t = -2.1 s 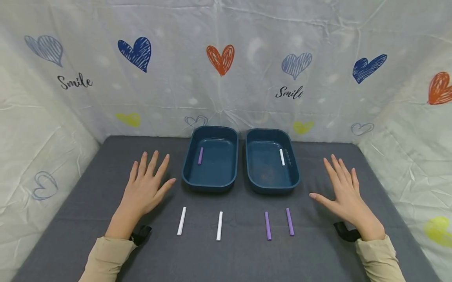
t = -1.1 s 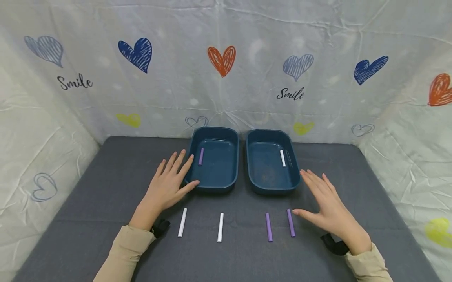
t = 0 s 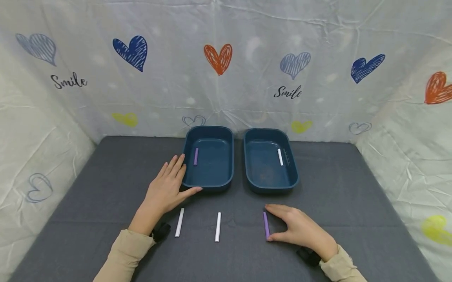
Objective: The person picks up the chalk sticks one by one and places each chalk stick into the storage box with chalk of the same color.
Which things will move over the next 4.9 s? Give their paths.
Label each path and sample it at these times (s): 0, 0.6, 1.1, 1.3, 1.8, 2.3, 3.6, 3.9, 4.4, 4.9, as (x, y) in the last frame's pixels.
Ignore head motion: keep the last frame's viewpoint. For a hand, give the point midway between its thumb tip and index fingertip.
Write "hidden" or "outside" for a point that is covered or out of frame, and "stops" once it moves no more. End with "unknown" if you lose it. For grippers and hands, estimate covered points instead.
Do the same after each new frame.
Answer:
purple chalk stick: (266, 226) (266, 227) (266, 221) (265, 216) (262, 196) (259, 179) (238, 145) (231, 139) (219, 128) (210, 129)
right hand: (252, 219) (249, 222) (249, 216) (248, 211) (245, 194) (244, 178) (223, 145) (217, 139) (206, 128) (197, 128)

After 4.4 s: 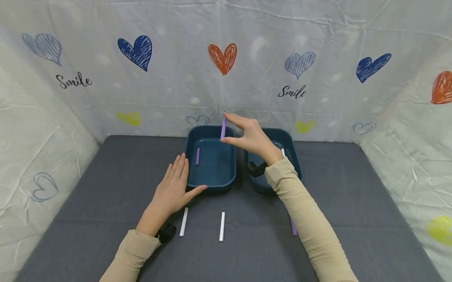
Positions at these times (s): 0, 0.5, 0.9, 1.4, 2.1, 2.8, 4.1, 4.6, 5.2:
purple chalk stick: (223, 128) (214, 129) (210, 135) (210, 145) (210, 154) stops
right hand: (210, 128) (201, 128) (197, 134) (196, 142) (196, 151) (195, 153) (195, 153) (195, 143) (199, 133)

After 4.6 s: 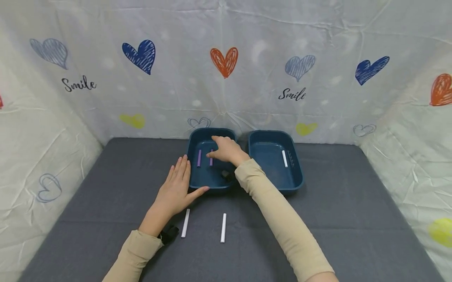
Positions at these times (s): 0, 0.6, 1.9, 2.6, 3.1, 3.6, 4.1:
right hand: (197, 145) (201, 135) (267, 153) (290, 181) (283, 196) (276, 207) (274, 218)

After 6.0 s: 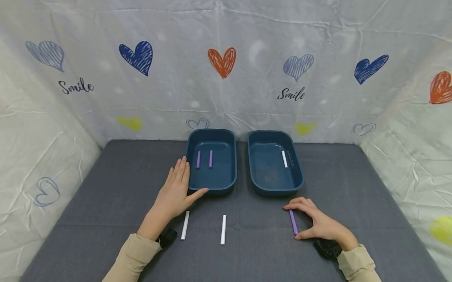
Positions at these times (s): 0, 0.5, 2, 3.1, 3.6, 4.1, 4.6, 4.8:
purple chalk stick: (294, 222) (293, 220) (284, 199) (260, 172) (251, 162) (244, 154) (237, 152) (234, 152)
right hand: (273, 218) (274, 215) (267, 197) (245, 171) (237, 162) (229, 154) (222, 150) (218, 150)

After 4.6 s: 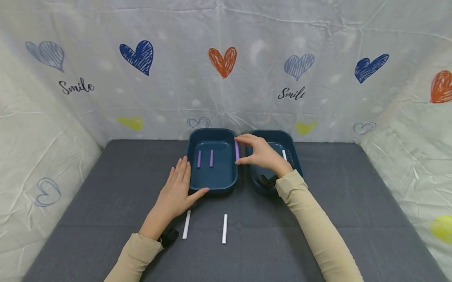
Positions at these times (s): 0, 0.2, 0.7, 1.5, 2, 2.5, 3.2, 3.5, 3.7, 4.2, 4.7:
purple chalk stick: (237, 151) (235, 152) (228, 153) hidden hidden hidden hidden hidden hidden (229, 158) (229, 158)
right hand: (222, 150) (219, 150) (212, 151) (212, 155) (208, 153) (208, 156) (207, 160) (207, 160) (207, 158) (202, 141) (215, 129)

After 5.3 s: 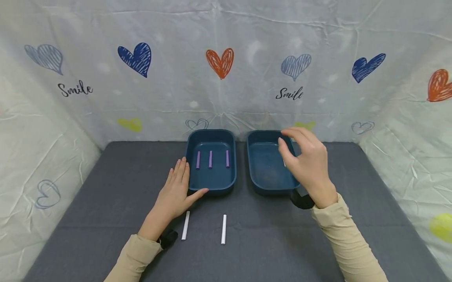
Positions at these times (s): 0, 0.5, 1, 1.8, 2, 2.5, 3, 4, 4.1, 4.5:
right hand: (265, 136) (297, 153) (287, 162) (278, 171) (278, 171) unknown

